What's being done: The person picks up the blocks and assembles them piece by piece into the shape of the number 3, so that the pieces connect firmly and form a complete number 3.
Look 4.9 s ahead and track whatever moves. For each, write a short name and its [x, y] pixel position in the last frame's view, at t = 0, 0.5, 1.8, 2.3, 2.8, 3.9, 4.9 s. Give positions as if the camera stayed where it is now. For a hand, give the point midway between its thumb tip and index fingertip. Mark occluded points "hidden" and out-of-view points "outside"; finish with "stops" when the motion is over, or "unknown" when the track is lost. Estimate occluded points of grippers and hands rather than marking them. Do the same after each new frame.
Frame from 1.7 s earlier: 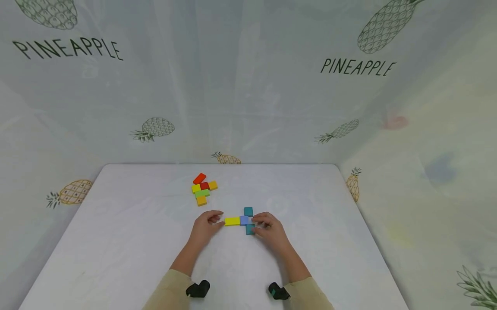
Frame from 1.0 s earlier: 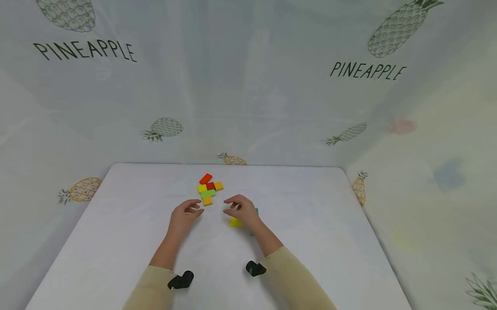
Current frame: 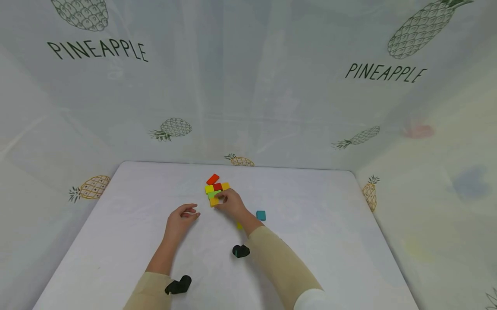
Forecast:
orange square block: [214, 201] [215, 202] [228, 209] [243, 218] [254, 228] [261, 242] [261, 244]
left hand: [196, 211] [197, 211] [210, 216] [224, 221] [236, 223] [241, 227] [240, 227]
right hand: [214, 204] [215, 204] [227, 211] [244, 222] [255, 232] [263, 247] [261, 251]

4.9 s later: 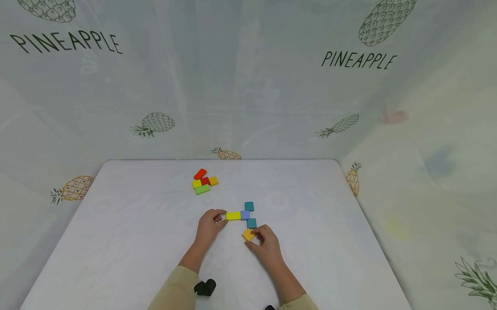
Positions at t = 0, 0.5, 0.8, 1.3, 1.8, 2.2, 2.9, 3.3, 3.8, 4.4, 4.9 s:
light green rectangular block: [203, 189] [203, 189] [203, 189] [203, 189] [203, 189] [202, 190] [203, 190] [203, 190] [206, 191] [214, 199] [223, 211]
left hand: [227, 220] [227, 220] [227, 220] [220, 211] [204, 197] [200, 194] [200, 194] [199, 194] [202, 194] [210, 203] [219, 216]

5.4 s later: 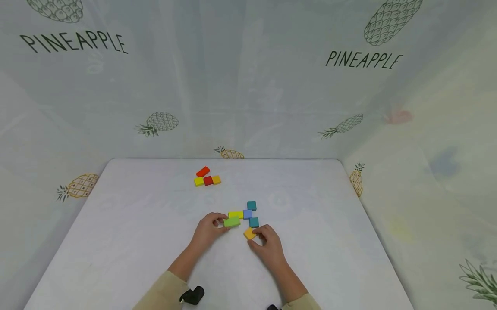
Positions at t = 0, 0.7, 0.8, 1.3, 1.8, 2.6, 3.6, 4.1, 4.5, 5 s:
light green rectangular block: [231, 222] [236, 234] stops
left hand: [229, 227] [233, 239] [232, 240] [233, 242] [233, 243] [230, 233] [203, 193] [200, 185] stops

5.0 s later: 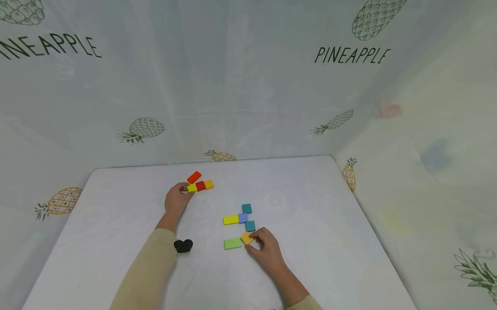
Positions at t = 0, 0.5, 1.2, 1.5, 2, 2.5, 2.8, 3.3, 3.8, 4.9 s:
yellow cube block: [192, 188] [192, 192] [205, 208] [211, 217] [215, 229] [216, 239] [217, 242] stops
left hand: [188, 190] [190, 195] [203, 210] [210, 220] [215, 233] [216, 242] [216, 247] [217, 249] stops

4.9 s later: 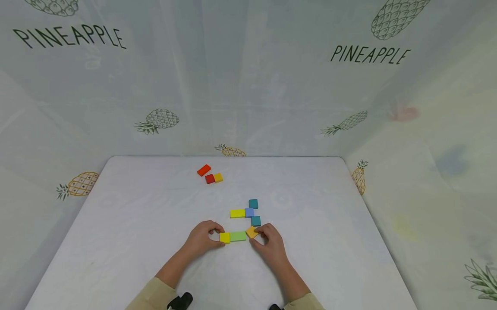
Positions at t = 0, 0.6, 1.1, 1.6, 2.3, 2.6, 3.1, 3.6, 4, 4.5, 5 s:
red cube block: [210, 179] [210, 179] [210, 179] [210, 179] [210, 179] [210, 179] [209, 179] [209, 179] [212, 176] [223, 178] [236, 184]
left hand: [225, 242] [224, 242] [224, 241] [216, 220] [205, 194] [204, 193] [200, 194] [198, 194] [203, 193] [214, 194] [225, 200]

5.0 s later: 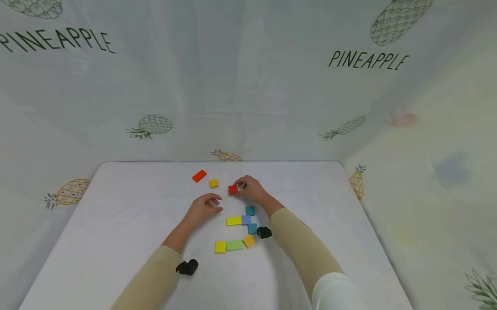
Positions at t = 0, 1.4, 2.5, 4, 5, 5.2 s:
red cube block: [233, 189] [245, 199] stops
left hand: [221, 206] [228, 224] [227, 224] [227, 224] [226, 216] [221, 203]
right hand: [234, 191] [247, 200] stops

